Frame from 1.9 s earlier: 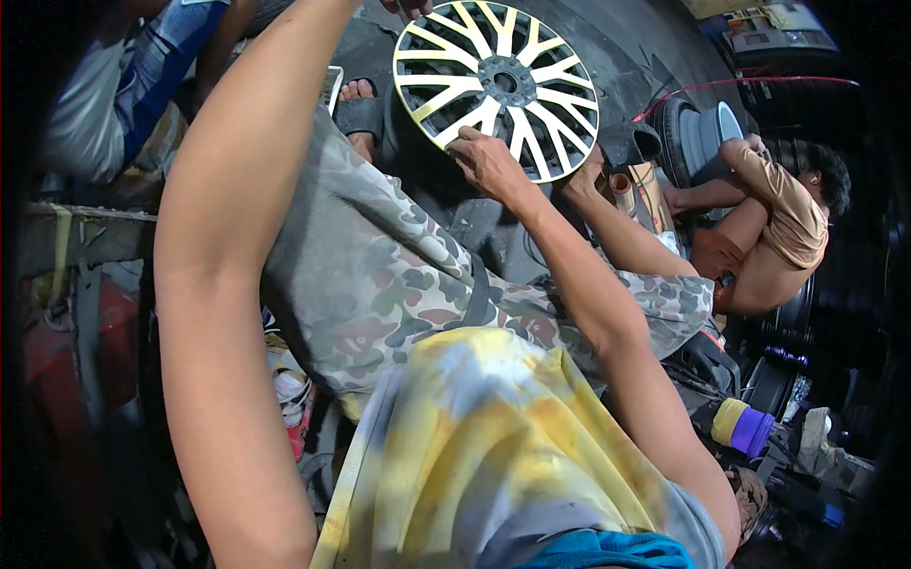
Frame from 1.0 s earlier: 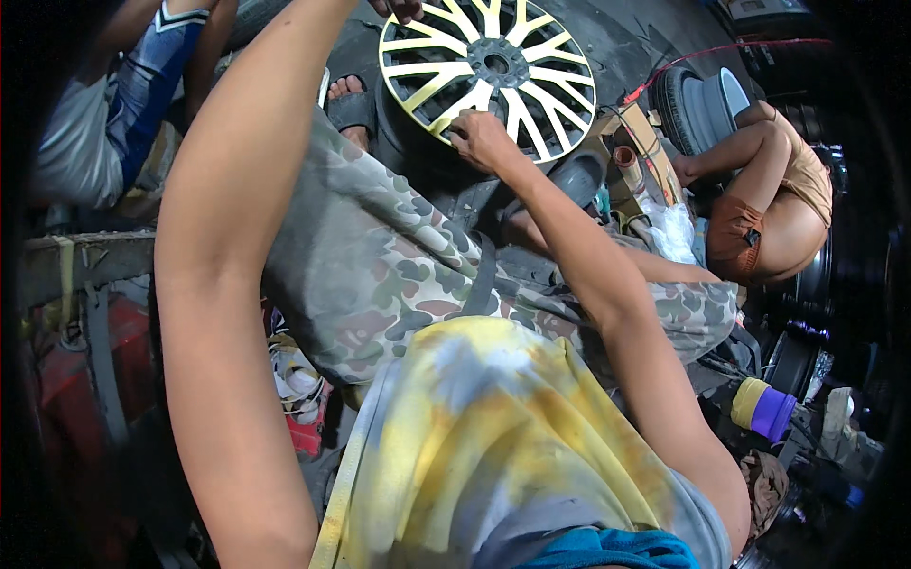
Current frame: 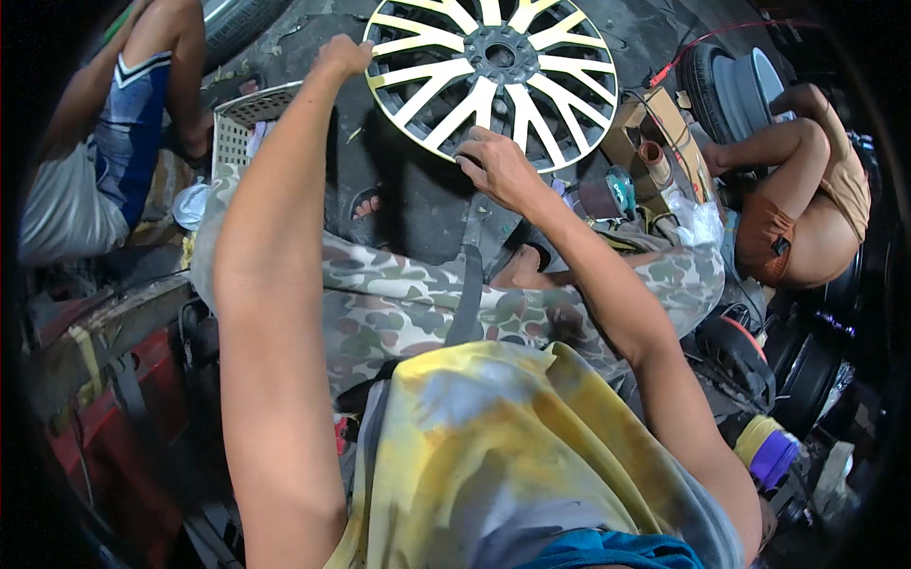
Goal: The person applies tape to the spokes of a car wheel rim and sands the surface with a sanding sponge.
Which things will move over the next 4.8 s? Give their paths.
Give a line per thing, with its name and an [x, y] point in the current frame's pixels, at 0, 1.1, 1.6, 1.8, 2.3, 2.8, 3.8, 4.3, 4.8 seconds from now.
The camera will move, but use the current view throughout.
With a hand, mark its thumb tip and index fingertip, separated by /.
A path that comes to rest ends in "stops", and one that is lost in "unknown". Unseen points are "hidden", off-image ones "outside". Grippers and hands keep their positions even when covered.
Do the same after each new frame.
small purple sanding sponge: [468, 159] [453, 158] [516, 157] [472, 176] [468, 165] [469, 169] [469, 175] [454, 162] [496, 169]
left hand: [372, 38]/[349, 42] [372, 40]/[363, 57] stops
right hand: [459, 159]/[460, 153] [450, 157]/[451, 155] [502, 154]/[503, 150] [472, 177]/[471, 164] [472, 181]/[472, 170] [467, 174]/[468, 173] [464, 175]/[465, 168] [460, 176]/[461, 170] [503, 170]/[491, 161]

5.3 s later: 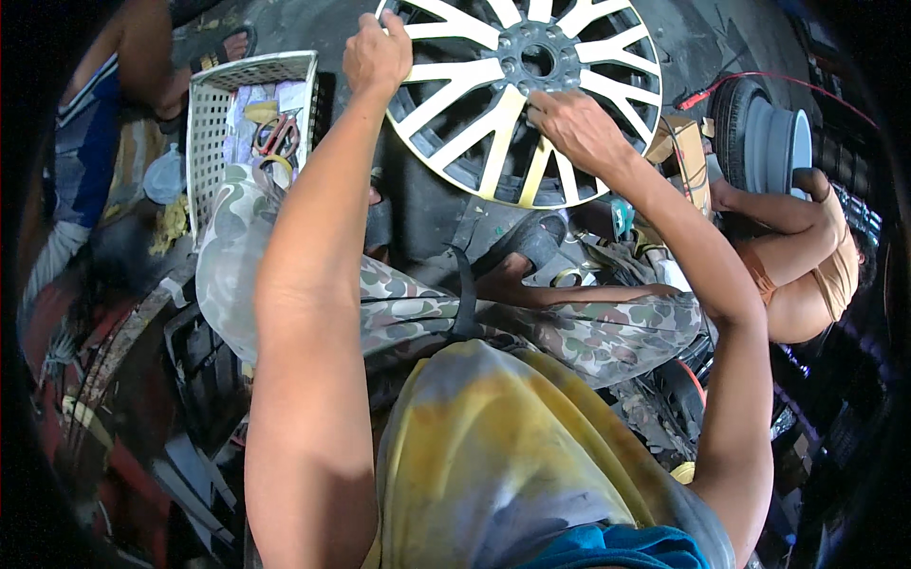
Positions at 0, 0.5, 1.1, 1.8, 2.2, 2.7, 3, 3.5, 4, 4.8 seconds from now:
small purple sanding sponge: [534, 115] [544, 115] [544, 119] [532, 107] [535, 161] [540, 145] [541, 147] [524, 196] [535, 153] [503, 191]
right hand: [546, 122]/[545, 114] [553, 121]/[539, 106] [554, 126]/[543, 110] [541, 118]/[545, 112] [537, 166]/[543, 159] [550, 158]/[545, 157] [552, 162]/[550, 161] [545, 190]/[540, 189] [533, 164]/[537, 156] [505, 203]/[503, 187]

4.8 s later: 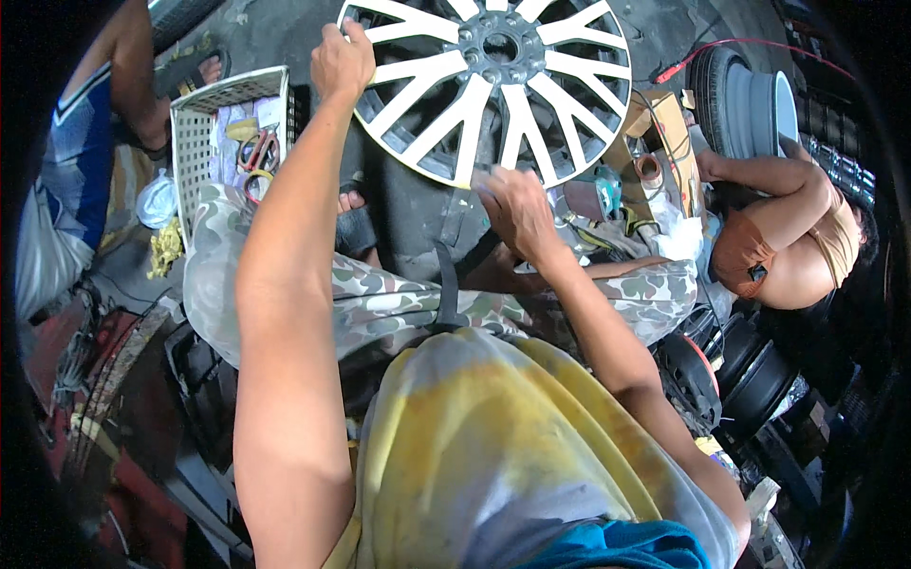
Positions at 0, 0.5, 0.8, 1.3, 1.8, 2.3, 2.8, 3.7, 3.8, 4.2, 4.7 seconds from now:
car wheel rim with taped spokes: [500, 50] [492, 49] [492, 46] [493, 44] [504, 64] [519, 68] [516, 77] [515, 75] [514, 72] [506, 73] [501, 77]
small purple sanding sponge: [481, 181] [526, 167] [551, 161] [567, 102] [526, 151] [544, 139] [460, 148] [455, 137] [438, 163] [451, 140] [462, 139]
left hand: [353, 16]/[341, 31] [351, 14]/[331, 30] [346, 56]/[335, 79] [382, 100]/[384, 106] [368, 24]/[357, 28] outside outside [372, 2]/[356, 4] outside/[358, 1] outside outside
right hand: [485, 193]/[480, 176] [484, 177]/[490, 182] [544, 163]/[548, 163] [569, 90]/[572, 92] [515, 143]/[521, 139] [544, 142]/[549, 130] [462, 152]/[454, 138] [456, 153]/[459, 149] [448, 167]/[454, 162] [459, 157]/[461, 153] [469, 140]/[462, 124]

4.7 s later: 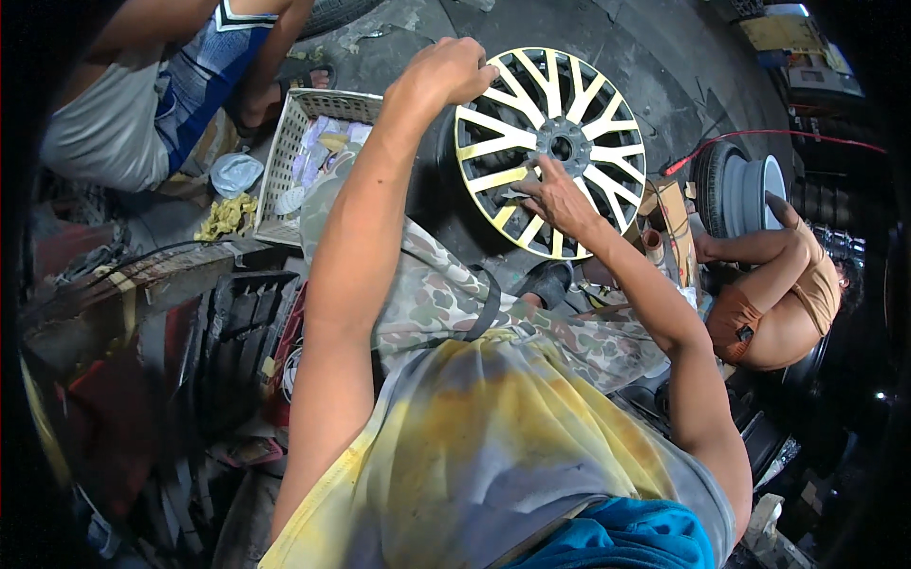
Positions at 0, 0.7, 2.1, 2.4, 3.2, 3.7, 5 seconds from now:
small purple sanding sponge: [518, 195] [513, 192] [518, 230] [542, 207] [540, 210] [555, 180] [552, 181]
left hand: [494, 68]/[477, 65] [493, 71]/[478, 69] [505, 83]/[491, 76] [500, 79]/[485, 72] [495, 82]/[483, 81] [494, 80]/[483, 83] [486, 81]/[473, 83]
right hand: [524, 196]/[519, 184] [508, 206]/[520, 205] [517, 238]/[522, 233] [539, 210]/[547, 211] [543, 208]/[553, 208] [555, 192]/[555, 184] [550, 193]/[554, 189]

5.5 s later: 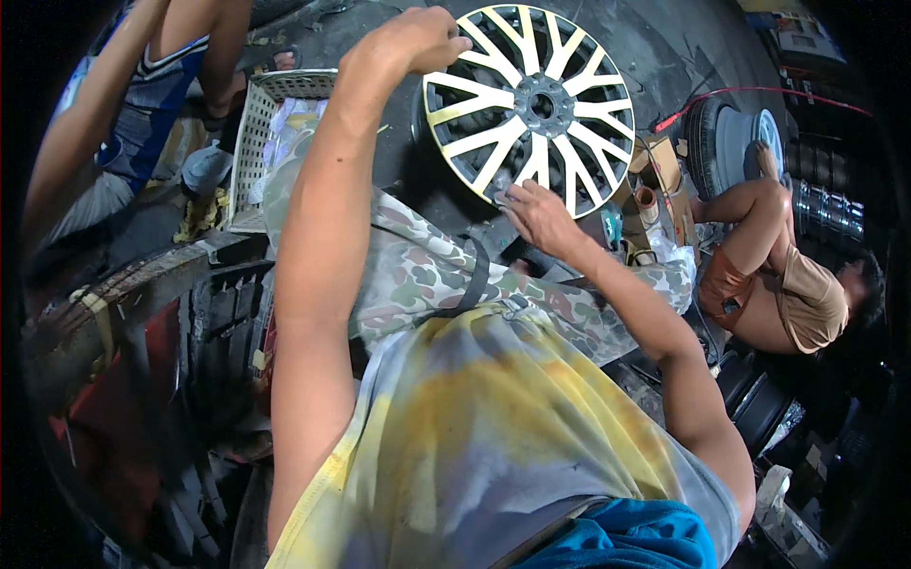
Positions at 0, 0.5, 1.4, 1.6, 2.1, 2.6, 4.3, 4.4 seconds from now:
small purple sanding sponge: [504, 198] [534, 172] [555, 199] [546, 204] [543, 190] [547, 202] [549, 208] [545, 187]
left hand: [457, 40]/[447, 42] [463, 40]/[451, 39] [481, 44]/[469, 40] [480, 47]/[472, 46] [479, 46]/[469, 47] [473, 46]/[461, 48] [462, 42]/[452, 43] [461, 42]/[448, 45]
right hand: [516, 200]/[517, 194] [533, 171]/[530, 160] [541, 188]/[549, 187] [537, 195]/[546, 196] [531, 188]/[545, 189] [535, 193]/[549, 191] [536, 209]/[549, 205] [535, 193]/[546, 188]

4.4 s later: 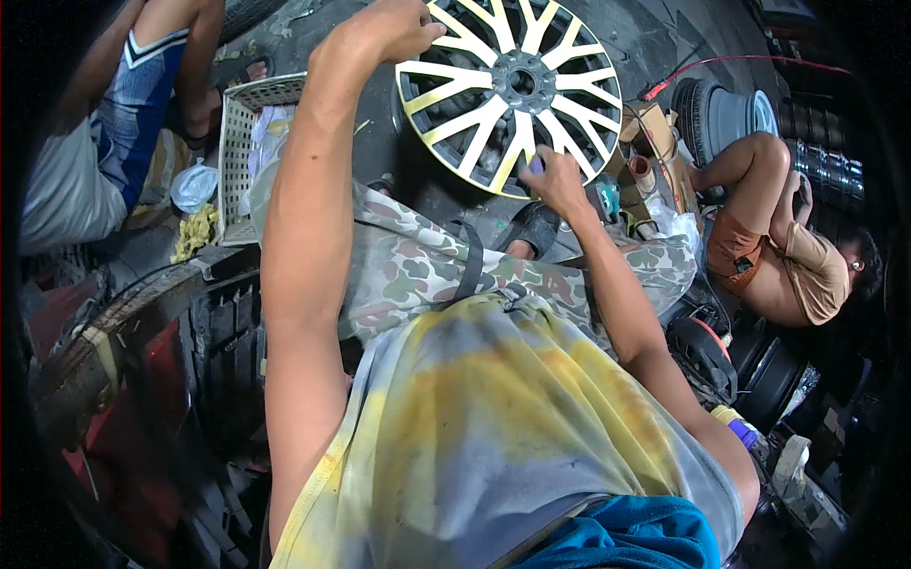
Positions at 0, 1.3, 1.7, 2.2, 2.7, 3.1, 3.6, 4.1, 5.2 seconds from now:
small purple sanding sponge: [535, 165] [568, 142] [527, 176] [528, 116] [529, 139] [561, 136] [534, 141] [504, 133] [508, 147]
left hand: [434, 25]/[421, 31] [418, 109]/[417, 113] [412, 47]/[405, 45] [457, 97]/[453, 83] [487, 44]/[462, 34] [468, 31]/[450, 30] [476, 46]/[463, 36] [481, 48]/[459, 44] [468, 43]/[453, 40]
right hand: [525, 172]/[537, 166] [558, 129]/[565, 134] [516, 163]/[522, 172] [511, 114]/[527, 115] [509, 137]/[521, 139] [538, 128]/[543, 137] [526, 143]/[532, 138] [504, 138]/[508, 134] [502, 142]/[516, 142]

